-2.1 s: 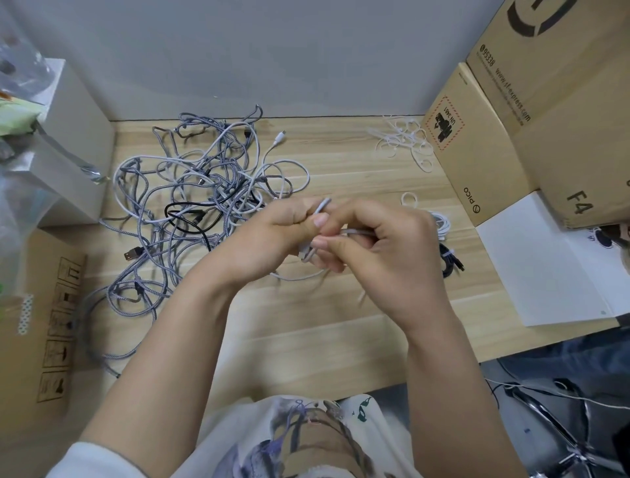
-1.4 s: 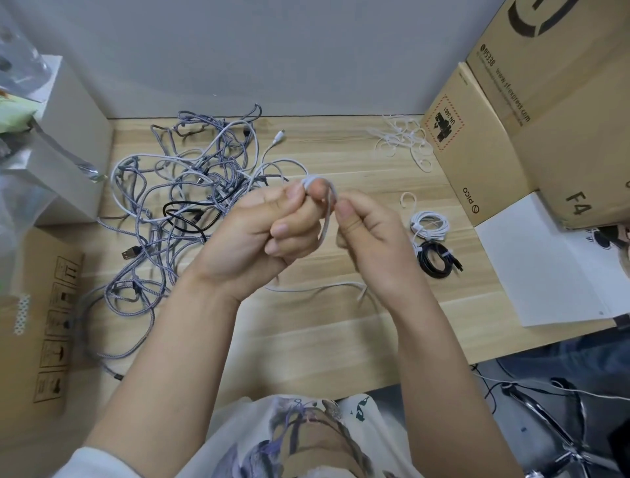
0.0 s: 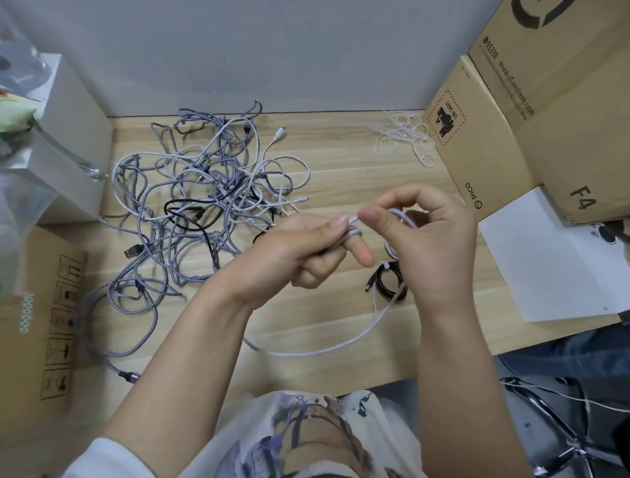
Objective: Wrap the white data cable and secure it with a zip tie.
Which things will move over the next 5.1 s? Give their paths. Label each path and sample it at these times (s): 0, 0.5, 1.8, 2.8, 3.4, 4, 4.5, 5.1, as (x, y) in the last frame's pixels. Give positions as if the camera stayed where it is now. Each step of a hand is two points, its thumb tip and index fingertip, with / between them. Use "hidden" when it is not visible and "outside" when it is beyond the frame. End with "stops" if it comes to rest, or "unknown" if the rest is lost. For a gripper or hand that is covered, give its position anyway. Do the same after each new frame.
white data cable: (356, 227) (314, 178) (335, 213) (326, 228) (288, 168) (315, 180) (328, 245) (315, 210)
left hand: (345, 215)/(373, 262) (329, 172)/(363, 163) (334, 188)/(341, 239) (339, 208)/(331, 246) (288, 139)/(332, 153) (330, 166)/(351, 168) (337, 193)/(347, 270) (320, 168)/(317, 226)
right hand: (352, 206)/(373, 208) (334, 210)/(322, 237) (353, 202)/(377, 214) (330, 232)/(334, 245) (347, 222)/(333, 234) (316, 245)/(327, 269) (334, 239)/(354, 257) (333, 215)/(319, 216)

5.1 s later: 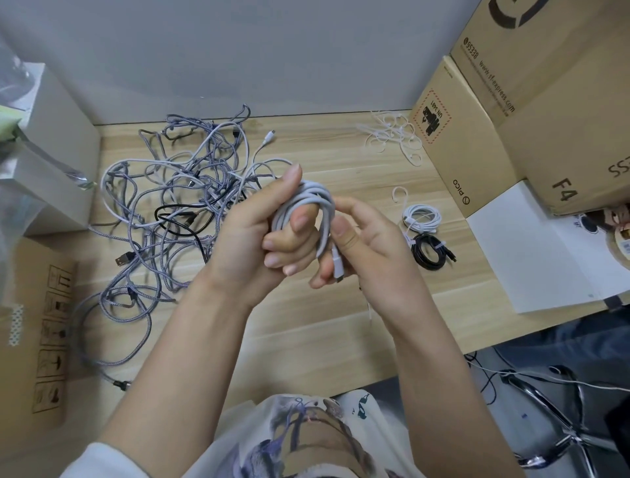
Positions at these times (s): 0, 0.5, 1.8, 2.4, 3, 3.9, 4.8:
white data cable: (305, 209) (308, 192) (339, 201) (338, 174) (330, 171) (339, 208) (336, 198)
white zip tie: (400, 195) (400, 195) (400, 195) (386, 197) (373, 198) (405, 285) (414, 299)
left hand: (308, 167)/(307, 224) (288, 152)/(290, 206) (321, 170)/(352, 200) (329, 158)/(327, 183) (320, 158)/(324, 185) (356, 227)/(340, 249) (345, 201)/(333, 230)
right hand: (324, 213)/(310, 215) (339, 188)/(320, 232) (337, 183)/(349, 198) (375, 165)/(375, 162) (377, 182)/(372, 178) (347, 236)/(365, 242) (340, 241)/(343, 234)

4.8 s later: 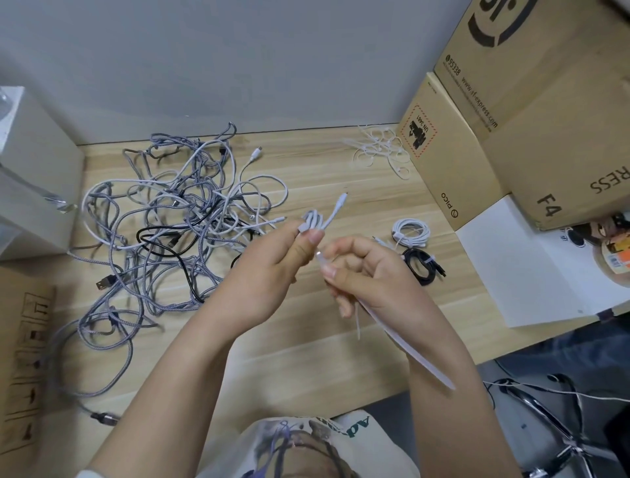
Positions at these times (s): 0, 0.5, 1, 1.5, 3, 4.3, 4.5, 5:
white data cable: (313, 225) (304, 229) (313, 232) (316, 233) (318, 250) (318, 298) (313, 290) (310, 264)
white zip tie: (392, 333) (339, 267) (331, 267) (326, 261) (333, 303) (334, 253) (331, 249) (308, 223)
left hand: (322, 229)/(312, 257) (306, 224)/(310, 256) (321, 227)/(312, 257) (326, 233)/(313, 261) (336, 264)/(320, 268) (346, 320)/(316, 309) (338, 304)/(305, 298) (309, 274)/(302, 280)
right hand: (319, 268)/(322, 261) (386, 232)/(341, 271) (332, 250)/(356, 299) (327, 251)/(340, 299) (319, 249)/(340, 257) (343, 202)/(333, 210) (343, 206)/(327, 221) (314, 235)/(311, 277)

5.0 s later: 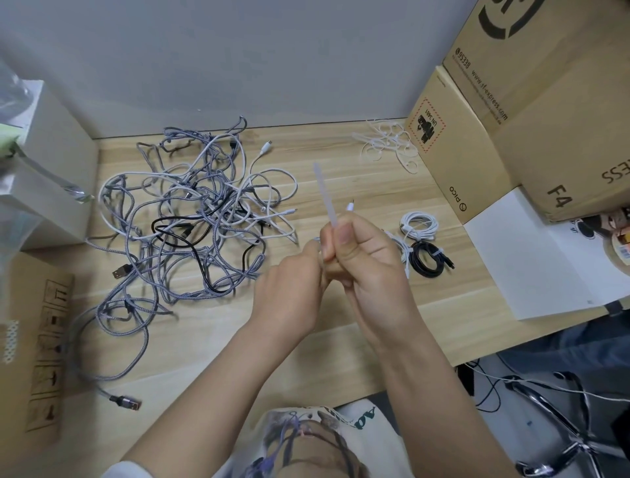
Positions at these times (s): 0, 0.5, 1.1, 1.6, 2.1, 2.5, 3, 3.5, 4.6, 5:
white data cable: (323, 251) (356, 267) (355, 255) (355, 249) (358, 251) (365, 245) (378, 253) (371, 254) (340, 284) (346, 279)
white zip tie: (328, 205) (452, 197) (482, 193) (483, 195) (484, 196) (414, 229) (397, 273) (383, 269) hidden hidden
left hand: (322, 262)/(315, 267) (367, 229)/(366, 277) (355, 221)/(363, 269) (347, 218)/(371, 250) (355, 237)/(374, 259) (365, 267)/(362, 270) (371, 283)/(371, 284) (366, 282)/(367, 285) (366, 301)/(356, 300) unknown
right hand: (335, 216)/(330, 257) (436, 190)/(418, 231) (451, 186)/(428, 221) unknown

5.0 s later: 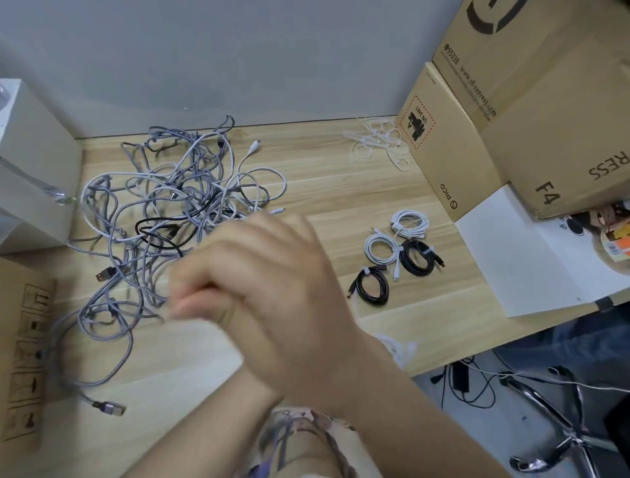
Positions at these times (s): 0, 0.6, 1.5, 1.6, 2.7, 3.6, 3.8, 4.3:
white data cable: (324, 281) (334, 275) (367, 265) (367, 264) (350, 267) stops
white zip tie: hidden (335, 263) (370, 260) (370, 259) (333, 251) stops
white data cable: hidden hidden hidden hidden (237, 199) (225, 227) (226, 216) (232, 218)

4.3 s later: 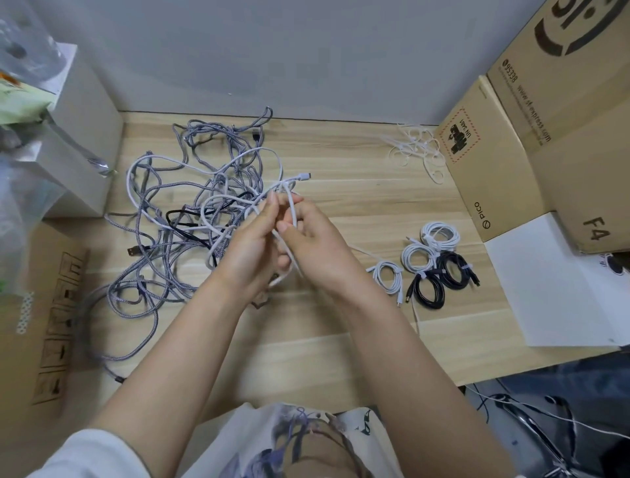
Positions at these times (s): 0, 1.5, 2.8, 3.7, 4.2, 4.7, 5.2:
white data cable: (280, 215) (286, 195) (404, 196) (353, 221) (317, 210) (382, 198) (377, 198)
left hand: (277, 193)/(305, 201) (270, 174)/(278, 179) (258, 174)/(265, 175) (235, 139)/(248, 163) (286, 146)/(306, 140) (236, 168)/(246, 184) (228, 148)/(235, 165)
right hand: (280, 223)/(278, 224) (277, 198)/(291, 238) (399, 196)/(426, 220) (347, 193)/(331, 199) (303, 212)/(283, 215) (361, 192)/(392, 243) (347, 195)/(340, 216)

